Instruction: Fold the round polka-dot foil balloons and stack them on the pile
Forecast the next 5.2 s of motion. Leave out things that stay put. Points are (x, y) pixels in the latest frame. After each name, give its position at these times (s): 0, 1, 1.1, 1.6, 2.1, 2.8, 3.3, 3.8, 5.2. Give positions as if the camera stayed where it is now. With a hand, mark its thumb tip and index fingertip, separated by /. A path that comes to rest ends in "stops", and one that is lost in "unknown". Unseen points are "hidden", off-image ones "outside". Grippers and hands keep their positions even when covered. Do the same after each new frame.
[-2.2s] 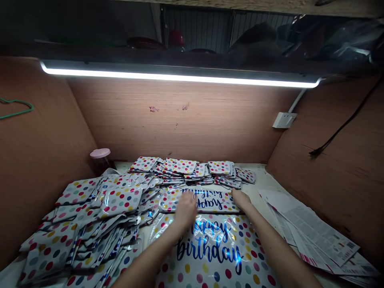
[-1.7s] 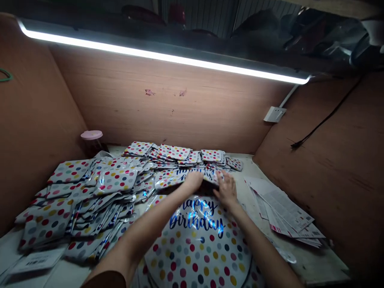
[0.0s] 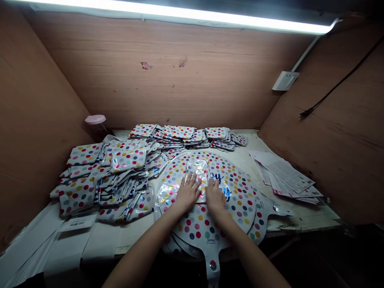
polka-dot foil balloon: (197, 181) (204, 200) (203, 199) (199, 190) (197, 192) (163, 180) (66, 171) (75, 170) (73, 181)
polka-dot foil balloon: (210, 196) (210, 196) (210, 196) (210, 196) (210, 196) (210, 196) (210, 196) (197, 185) (200, 168)
left hand: (200, 191)/(202, 182) (188, 199)/(190, 204) (188, 195)/(188, 199) (190, 190)/(186, 189) (195, 195)/(188, 196) (146, 184)/(137, 175) (73, 167)/(63, 159) (103, 157)/(95, 153) (202, 215)/(201, 196)
right hand: (211, 191)/(209, 187) (218, 201)/(215, 200) (217, 193)/(215, 193) (193, 199)/(193, 184) (194, 210)/(195, 185) (195, 205)/(191, 187) unknown

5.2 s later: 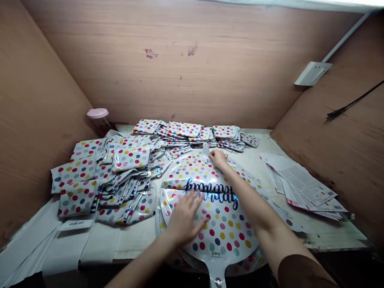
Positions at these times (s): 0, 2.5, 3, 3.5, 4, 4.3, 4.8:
polka-dot foil balloon: (207, 171) (218, 211) (208, 222) (199, 215) (193, 182) (194, 184) (191, 182)
left hand: (206, 223)/(206, 201) (206, 212)/(218, 213) (199, 231)/(212, 217) (192, 217)/(199, 214) (184, 193)/(174, 181) (183, 194)/(180, 184) unknown

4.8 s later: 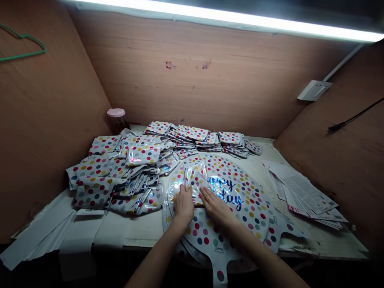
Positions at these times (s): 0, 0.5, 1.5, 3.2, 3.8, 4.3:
polka-dot foil balloon: (196, 183) (203, 231) (190, 211) hidden hidden hidden
polka-dot foil balloon: (219, 198) (219, 198) (219, 198) (216, 195) (218, 196) (215, 179)
right hand: (209, 206)/(200, 195) (227, 276)/(210, 249) (185, 222)/(186, 194) (240, 248)/(230, 243) (236, 231)/(241, 233) (224, 162)/(224, 163)

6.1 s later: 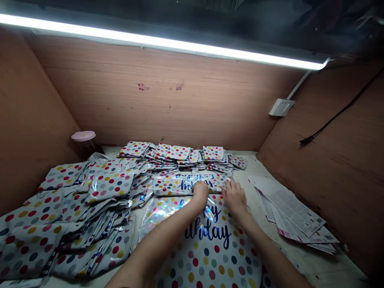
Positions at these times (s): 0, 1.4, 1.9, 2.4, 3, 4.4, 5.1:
polka-dot foil balloon: (191, 184) (191, 264) (194, 228) (191, 232) (187, 246) (186, 157) (190, 153)
left hand: (206, 191)/(203, 186) (184, 276)/(192, 272) (181, 239)/(176, 224) (184, 262)/(184, 242) (166, 266)/(174, 263) (175, 159)/(175, 156) (203, 233)/(208, 215)
right hand: (222, 189)/(222, 188) (205, 282)/(197, 280) (200, 226)/(200, 216) (200, 273)/(192, 251) (201, 265)/(196, 264) outside/(194, 267) unknown

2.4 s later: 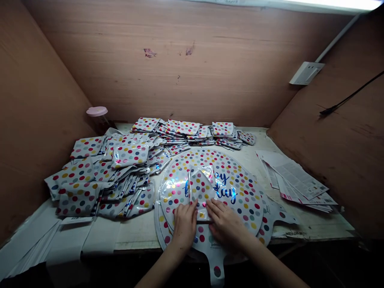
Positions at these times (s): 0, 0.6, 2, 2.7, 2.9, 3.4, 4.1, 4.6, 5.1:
polka-dot foil balloon: (202, 194) (199, 203) (196, 131) (200, 128) stops
polka-dot foil balloon: (213, 196) (213, 196) (213, 196) (213, 189) (210, 190) (210, 183) (205, 183) (204, 186) (201, 170)
left hand: (197, 213)/(196, 200) (183, 215)/(188, 214) (185, 132)/(185, 130) (213, 192)/(218, 180) (206, 260)/(210, 219) (184, 212)/(189, 200) (175, 217)/(183, 211) (202, 240)/(202, 240) (182, 202)/(172, 182)
right hand: (211, 221)/(203, 206) (212, 214)/(207, 214) (211, 241)/(206, 216) unknown

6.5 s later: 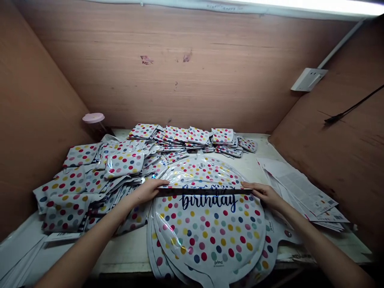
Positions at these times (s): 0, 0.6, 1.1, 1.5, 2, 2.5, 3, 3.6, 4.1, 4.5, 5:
polka-dot foil balloon: (204, 178) (205, 177) (202, 164) (198, 164) (200, 121) (212, 218) (199, 215) (199, 204) (198, 225) (199, 217) (192, 213)
left hand: (160, 190)/(170, 185) (164, 175)/(167, 175) (167, 164)/(170, 159) (210, 180)/(209, 166) (200, 120)/(198, 120) (200, 197)/(209, 192) (186, 225)/(190, 223) (186, 211)/(185, 204) (189, 238)/(197, 231) (184, 218)/(186, 213) (180, 214)/(180, 201)
right hand: (250, 191)/(242, 187) (247, 182)/(247, 181) (234, 159)/(234, 160) (233, 160)/(234, 157) (219, 195)/(217, 182) unknown

